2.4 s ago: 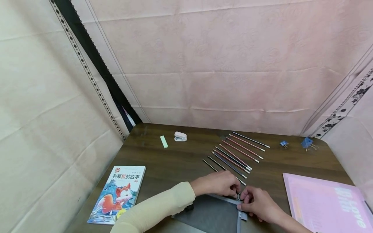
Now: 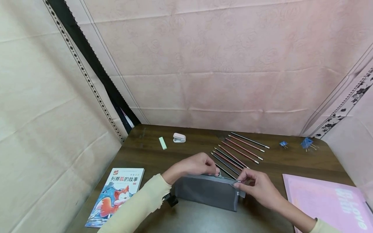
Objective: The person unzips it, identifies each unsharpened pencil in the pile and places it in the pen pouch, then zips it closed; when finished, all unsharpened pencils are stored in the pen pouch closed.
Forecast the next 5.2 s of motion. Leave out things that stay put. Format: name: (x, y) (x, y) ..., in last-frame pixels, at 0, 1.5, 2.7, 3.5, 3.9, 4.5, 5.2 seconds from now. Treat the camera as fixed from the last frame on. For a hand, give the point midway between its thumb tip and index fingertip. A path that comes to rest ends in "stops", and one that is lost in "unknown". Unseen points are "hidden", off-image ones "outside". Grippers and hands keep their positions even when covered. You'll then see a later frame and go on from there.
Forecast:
gray mesh pen pouch: (206, 192) (206, 180) (204, 182) (199, 195) stops
dark unsharpened pencil: (220, 175) (220, 175) (220, 175) (220, 175) (220, 175) (219, 176) (213, 165)
left hand: (212, 173) (172, 154) (190, 170) (193, 177) stops
right hand: (236, 184) (235, 182) (226, 183) (220, 173) (218, 174) (217, 176) (209, 162)

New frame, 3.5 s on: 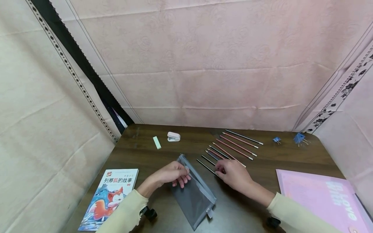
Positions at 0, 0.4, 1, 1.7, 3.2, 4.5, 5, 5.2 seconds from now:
dark unsharpened pencil: (215, 174) (214, 174) (214, 174) (208, 163) (199, 179) hidden hidden hidden
right hand: (214, 171) (213, 172) (212, 175) (203, 160) (196, 169) (215, 167) stops

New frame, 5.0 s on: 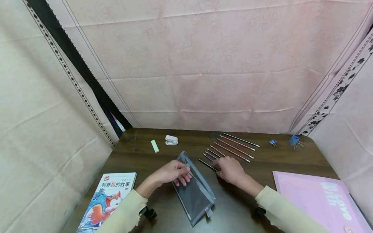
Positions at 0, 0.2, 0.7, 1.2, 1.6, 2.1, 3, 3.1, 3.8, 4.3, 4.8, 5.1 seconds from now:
dark unsharpened pencil: (217, 171) (217, 171) (216, 171) (210, 161) (199, 169) (198, 178) hidden hidden hidden hidden hidden hidden
right hand: (214, 169) (214, 169) (214, 169) (208, 159) (198, 168) (197, 176) (221, 150) (224, 148) (227, 151) stops

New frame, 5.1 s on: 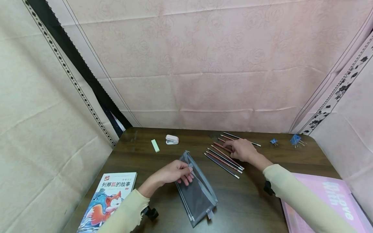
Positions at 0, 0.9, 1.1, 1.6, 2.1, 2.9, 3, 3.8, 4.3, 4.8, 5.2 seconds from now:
red unsharpened pencil: (232, 152) (223, 154) (218, 156) (205, 166) (199, 176) hidden hidden hidden hidden hidden hidden
right hand: (226, 151) (219, 151) (215, 152) (203, 163) (198, 174) (211, 153) (215, 148) (232, 141) (231, 143) (229, 144) (228, 144)

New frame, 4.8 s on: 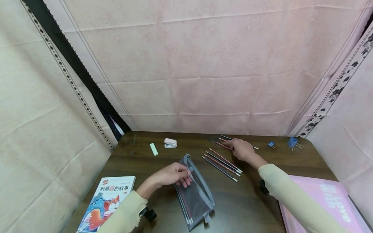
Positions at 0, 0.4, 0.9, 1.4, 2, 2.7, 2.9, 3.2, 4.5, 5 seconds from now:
red unsharpened pencil: (234, 151) (234, 151) (233, 151) (233, 152) (219, 152) (206, 172) (203, 174) (200, 176) hidden hidden
right hand: (227, 147) (226, 147) (226, 149) (226, 150) (215, 146) (203, 165) (201, 170) (199, 173) (234, 134) (241, 136)

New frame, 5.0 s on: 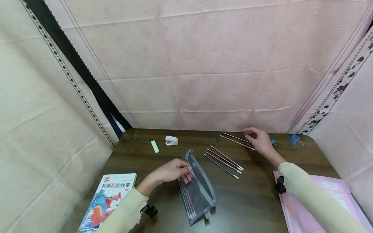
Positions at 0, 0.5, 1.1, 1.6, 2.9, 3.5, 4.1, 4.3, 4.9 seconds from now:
dark blue unsharpened pencil: (241, 139) (241, 139) (244, 140) (244, 140) (240, 134) (232, 135) (209, 165) (203, 171) (202, 175)
right hand: (243, 133) (242, 138) (241, 138) (241, 139) (239, 134) (230, 134) (207, 162) (202, 170) (201, 177)

